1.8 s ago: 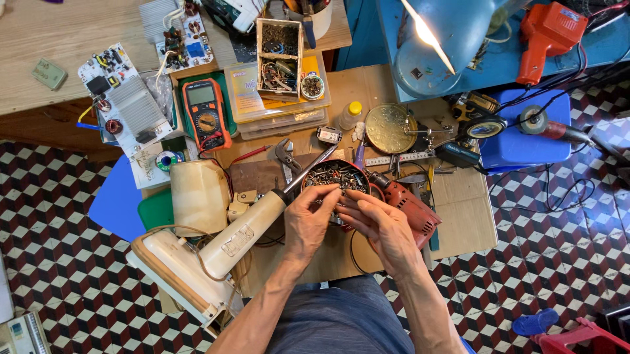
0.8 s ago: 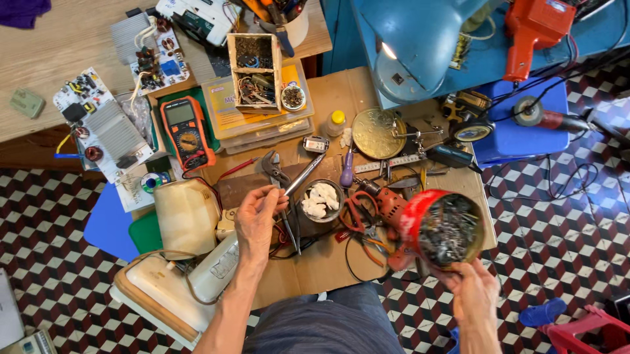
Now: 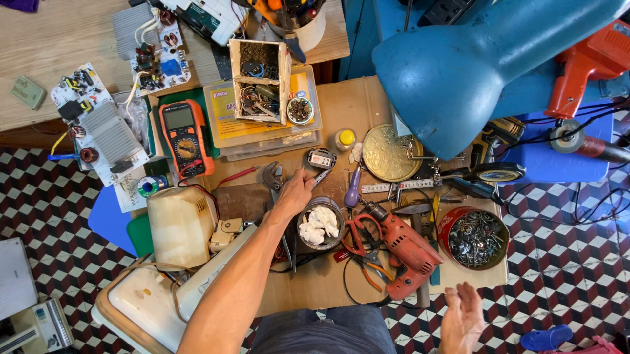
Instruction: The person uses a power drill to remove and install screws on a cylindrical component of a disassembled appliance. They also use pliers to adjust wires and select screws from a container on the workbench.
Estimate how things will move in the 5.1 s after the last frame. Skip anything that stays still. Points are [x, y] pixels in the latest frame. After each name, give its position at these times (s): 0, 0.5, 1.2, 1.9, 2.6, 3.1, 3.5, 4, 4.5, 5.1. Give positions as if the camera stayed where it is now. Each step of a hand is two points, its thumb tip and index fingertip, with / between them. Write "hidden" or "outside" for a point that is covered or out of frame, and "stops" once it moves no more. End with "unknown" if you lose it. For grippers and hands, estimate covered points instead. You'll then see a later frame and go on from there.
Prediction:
red corded power drill: [407, 246] [407, 246] [408, 243] [404, 242] [409, 251] [445, 290] [396, 267] [359, 255] [353, 255] [344, 254]
cream fan stand with metal tube: [214, 274] [206, 292] [202, 299] [203, 299] [203, 303] [203, 300] [209, 296] [214, 296] stops
left hand: [314, 179]/[307, 176] [308, 182]/[303, 181] [316, 215]/[311, 210] [311, 211]/[314, 205] [326, 209]/[327, 204] [326, 210]/[323, 204] [327, 210]/[324, 203] [330, 210]/[328, 204] stops
right hand: [450, 290]/[466, 283] [427, 277]/[436, 272] [419, 269]/[431, 260] [414, 259]/[422, 250] [422, 262]/[417, 253] [465, 309]/[465, 288] [426, 287]/[443, 256] [397, 269]/[412, 240] [391, 270]/[408, 241] [382, 269]/[403, 235]

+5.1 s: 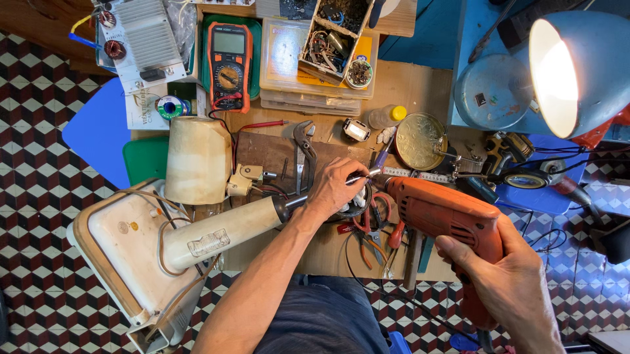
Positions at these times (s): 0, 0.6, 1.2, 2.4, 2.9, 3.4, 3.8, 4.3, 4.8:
red corded power drill: [446, 212] [436, 191] [438, 190] [428, 189] [434, 188] [431, 184] [420, 185] [414, 184] [423, 175]
cream fan stand with metal tube: [212, 240] [218, 238] [226, 242] [229, 239] stops
left hand: [367, 183]/[366, 176] [363, 184]/[368, 172] [367, 184]/[371, 173] [370, 182]/[371, 166] [369, 182]/[377, 174] [369, 182]/[373, 170] [370, 180]/[372, 167] [371, 177]/[373, 168] [369, 180]/[372, 162]
right hand: [442, 240]/[459, 215] [421, 220]/[449, 182] [437, 210]/[449, 182] [422, 216]/[443, 167] [430, 217]/[446, 165] [426, 203]/[443, 171] [412, 206]/[432, 169] [416, 217]/[428, 164] [420, 200]/[440, 155]

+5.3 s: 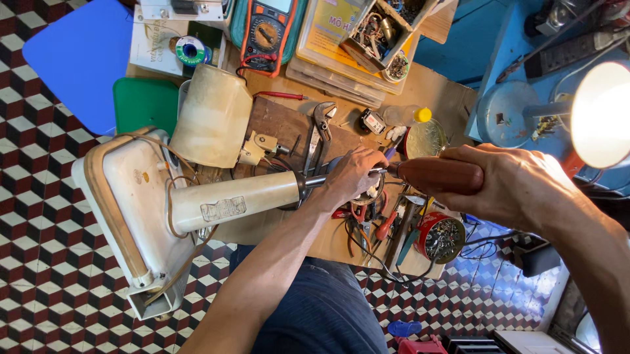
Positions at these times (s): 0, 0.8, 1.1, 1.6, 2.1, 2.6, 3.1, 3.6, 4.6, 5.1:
red corded power drill: [440, 176] [464, 178] [462, 174] [464, 173] [462, 172] [462, 169] [461, 170] [460, 170] [439, 166] [445, 168]
left hand: [379, 176]/[384, 164] [487, 189]/[483, 145] [484, 183]/[480, 137] [481, 182]/[475, 133] [485, 184]/[479, 133] [485, 178]/[469, 131] [486, 179]/[470, 133] [484, 180]/[467, 133] [374, 173]/[376, 163] [376, 177]/[376, 164]
right hand: [439, 205]/[444, 156] [465, 204]/[470, 173] [471, 203]/[471, 169] [468, 202]/[469, 167] [458, 201]/[464, 163] [470, 202]/[467, 163] [468, 200]/[468, 153] [465, 205]/[466, 158] [435, 192]/[452, 153] [435, 193]/[454, 172]

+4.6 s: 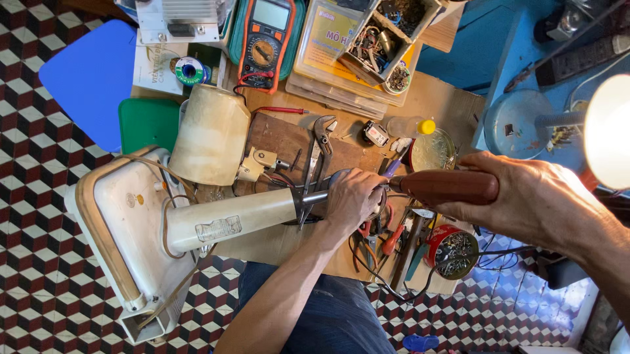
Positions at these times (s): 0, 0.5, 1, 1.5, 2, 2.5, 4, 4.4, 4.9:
red corded power drill: [448, 188] [455, 192] [459, 197] [457, 194] [456, 192] [455, 197] outside outside outside
left hand: [381, 190]/[383, 179] [383, 194]/[382, 180] [378, 194]/[380, 181] [378, 193]/[379, 179] [382, 190]/[381, 180] [381, 189]/[381, 178] [388, 176]/[382, 171] [388, 180]/[384, 174] [383, 185]/[372, 174]
right hand: [444, 217]/[462, 174] [443, 218]/[465, 194] [453, 222]/[450, 192] [451, 218]/[470, 192] [446, 213]/[475, 201] [440, 215]/[459, 198] outside outside outside

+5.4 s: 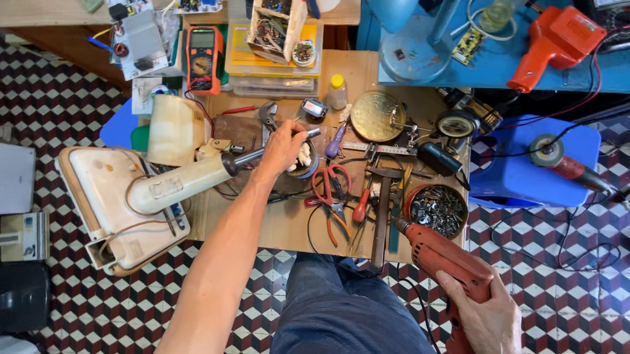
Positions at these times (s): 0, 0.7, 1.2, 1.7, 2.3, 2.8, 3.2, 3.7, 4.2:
red corded power drill: [448, 262] [431, 251] [442, 271] [458, 282] [395, 209] [391, 211] [393, 203] stops
red-handled scissors: [333, 190] [333, 190] [330, 186] [313, 220] [288, 272] [297, 272] [298, 237] [281, 224] [287, 216]
left hand: [304, 133]/[299, 130] [317, 206]/[321, 197] [339, 208]/[344, 203] [347, 222]/[351, 208] [289, 273]/[294, 263] [296, 275]/[305, 264] [288, 241]/[296, 235] [277, 218]/[285, 219] [284, 209]/[292, 209]
right hand: [443, 278]/[467, 268] [427, 264]/[449, 254] [440, 282]/[460, 269] [449, 283]/[466, 271] [408, 212]/[402, 205] [401, 214]/[407, 214] [330, 235]/[316, 234] [295, 231]/[289, 225] [294, 224]/[290, 225]

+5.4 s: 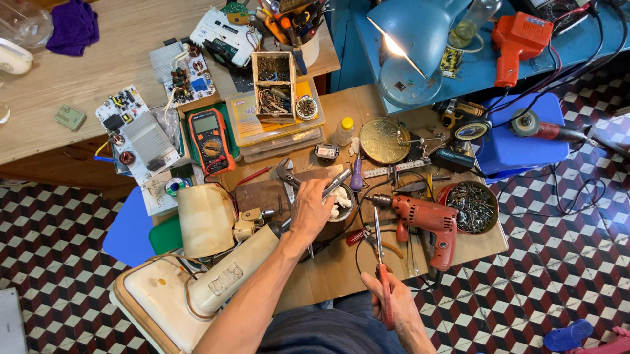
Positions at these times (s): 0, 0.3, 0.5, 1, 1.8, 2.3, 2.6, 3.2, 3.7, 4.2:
cream fan stand with metal tube: [227, 277] [225, 283] [224, 285] [212, 287] [194, 291] [217, 293] stops
red-handled scissors: [383, 277] [381, 275] [383, 273] [379, 275] [387, 243] [396, 250] stops
orange-handled pliers: [385, 246] [385, 246] [385, 246] [385, 246] [385, 246] [375, 245] [369, 245] [334, 228] [327, 220] [323, 210]
left hand: [334, 195]/[330, 180] [335, 189]/[333, 180] [338, 186]/[336, 184] [337, 187]/[335, 182] [330, 186]/[332, 179] [338, 191]/[334, 186] [320, 241]/[319, 224] [330, 228]/[333, 241] [322, 232]/[317, 233] [308, 219]/[313, 201]
right hand: [366, 275]/[374, 292] [365, 273]/[373, 292] [365, 273]/[372, 288] [365, 279]/[379, 292] [384, 252]/[405, 237] [368, 258]/[371, 243] [368, 249]/[373, 247] [335, 220]/[331, 229] [329, 217]/[330, 232] [326, 211]/[315, 217]

